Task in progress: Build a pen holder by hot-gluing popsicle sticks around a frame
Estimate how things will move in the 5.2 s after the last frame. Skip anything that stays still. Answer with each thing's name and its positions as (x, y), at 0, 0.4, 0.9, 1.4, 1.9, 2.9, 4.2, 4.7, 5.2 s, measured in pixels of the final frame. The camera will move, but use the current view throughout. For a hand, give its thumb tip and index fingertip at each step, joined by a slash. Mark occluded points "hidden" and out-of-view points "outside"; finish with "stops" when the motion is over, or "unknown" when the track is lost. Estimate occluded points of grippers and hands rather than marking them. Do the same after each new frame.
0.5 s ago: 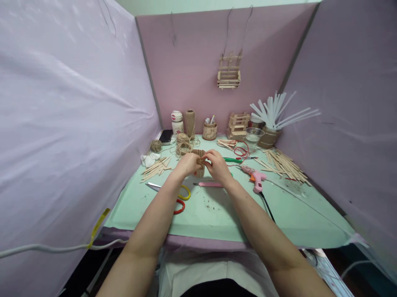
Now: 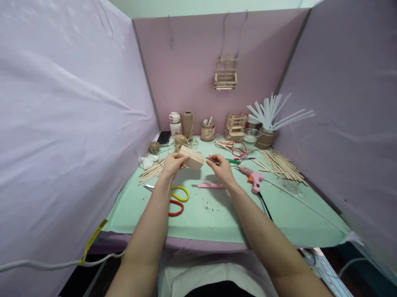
single popsicle stick: hidden hidden hidden hidden hidden hidden (204, 152) (206, 151) (195, 155)
left hand: (191, 156)/(187, 158) (194, 155)/(187, 159) (195, 156)/(189, 161) (197, 162)/(191, 163) (196, 158)/(193, 160) (195, 156)/(193, 158) (194, 161)/(194, 161) (197, 162)/(201, 155) (199, 161)/(199, 162)
right hand: (206, 160)/(209, 159) (207, 158)/(209, 162) (207, 158)/(211, 163) (209, 159)/(213, 165) (212, 156)/(214, 159) (214, 157)/(214, 161) (212, 158)/(213, 161) (208, 158)/(209, 161) (200, 163)/(202, 166)

